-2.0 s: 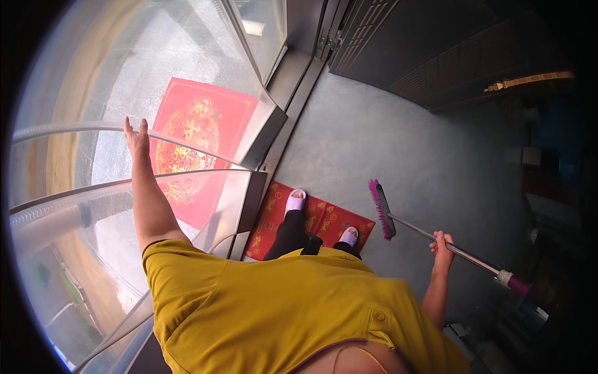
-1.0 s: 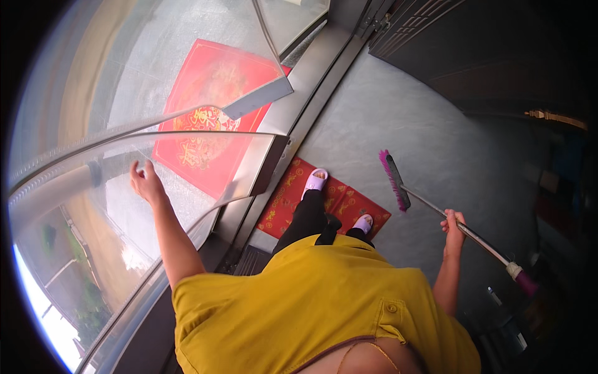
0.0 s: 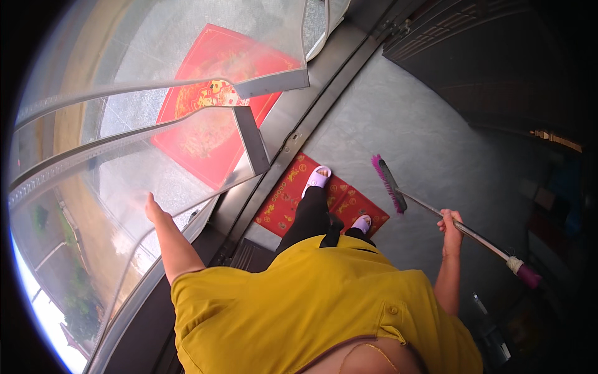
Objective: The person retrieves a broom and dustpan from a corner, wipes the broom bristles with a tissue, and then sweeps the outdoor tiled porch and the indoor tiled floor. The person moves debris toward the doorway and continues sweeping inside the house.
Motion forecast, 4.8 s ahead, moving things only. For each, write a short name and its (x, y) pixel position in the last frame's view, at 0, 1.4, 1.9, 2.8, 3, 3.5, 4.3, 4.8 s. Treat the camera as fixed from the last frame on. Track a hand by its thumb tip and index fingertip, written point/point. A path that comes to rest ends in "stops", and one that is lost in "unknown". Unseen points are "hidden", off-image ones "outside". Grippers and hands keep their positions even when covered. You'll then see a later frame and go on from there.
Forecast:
broom with magenta bristles and metal handle: (444, 216) (445, 250) (421, 289) (425, 278) (425, 275) (428, 254) (423, 279) (421, 283)
clear plastic door curtain strip: (163, 45) (250, 10) (221, 18) (214, 44) (190, 30) (188, 26) outside outside
clear plastic door curtain strip: (117, 192) (93, 195) stops
left hand: (149, 192)/(149, 195) (206, 38)/(178, 35) (319, 198)/(316, 182) (295, 93)/(270, 75) (232, 74)/(208, 62) (212, 56)/(202, 48) (293, 112)/(290, 107) (345, 180)/(339, 179)
right hand: (448, 210)/(443, 214) (450, 245)/(444, 246) (427, 287)/(423, 286) (431, 278)/(428, 276) (433, 274)/(430, 273) (440, 255)/(436, 254) (431, 281)/(428, 281) (425, 279)/(420, 280)

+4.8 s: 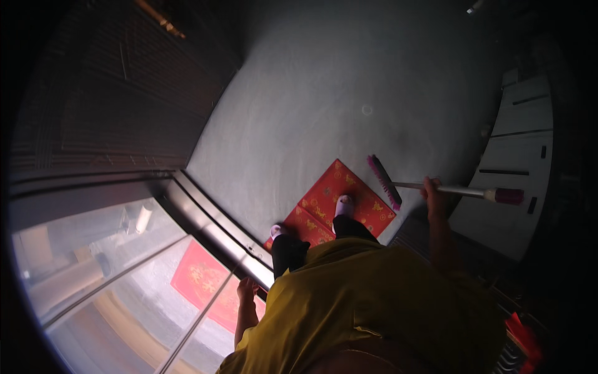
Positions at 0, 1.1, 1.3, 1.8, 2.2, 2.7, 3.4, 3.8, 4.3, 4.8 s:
broom with magenta bristles and metal handle: (430, 187) (468, 213) (469, 213) (489, 164) (509, 116) (509, 87) (517, 51) (523, 39) (525, 27) (521, 16)
left hand: (251, 275)/(253, 276) (304, 149)/(298, 145) (347, 114)/(341, 108) (389, 81)/(384, 78) (368, 30)/(361, 27) (438, 5)/(432, 2) outside outside outside outside
right hand: (427, 179)/(426, 185) (471, 206)/(467, 210) (473, 205)/(469, 209) (486, 155)/(485, 161) (507, 110)/(506, 114) (506, 80)/(506, 84) (515, 48)/(515, 50) (521, 35)/(521, 37) (523, 23)/(523, 25) (519, 14)/(520, 15)

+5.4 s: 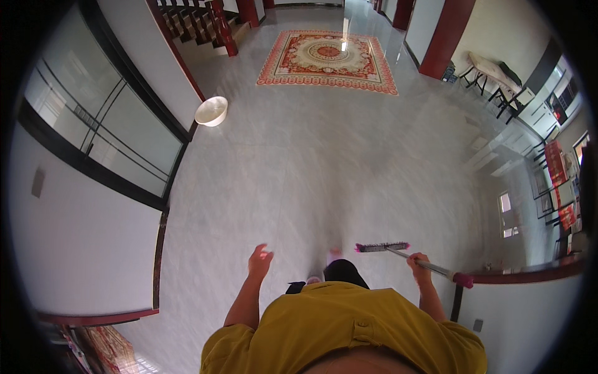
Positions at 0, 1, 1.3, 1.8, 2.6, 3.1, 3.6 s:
broom with magenta bristles and metal handle: (418, 262) (372, 113) (355, 88) (310, 48) (236, 21) (199, 32) (167, 43)
left hand: (271, 255)/(264, 246) (248, 140)/(244, 142) (255, 110)/(251, 111) (239, 117)/(236, 123) (224, 71)/(222, 76) (203, 69)/(202, 73) (172, 49)/(169, 52)
right hand: (407, 262)/(410, 261) (366, 115)/(366, 113) (353, 88)/(353, 87) (308, 51)/(307, 49) (234, 23)/(236, 23) (199, 34)/(199, 33) (167, 44)/(167, 44)

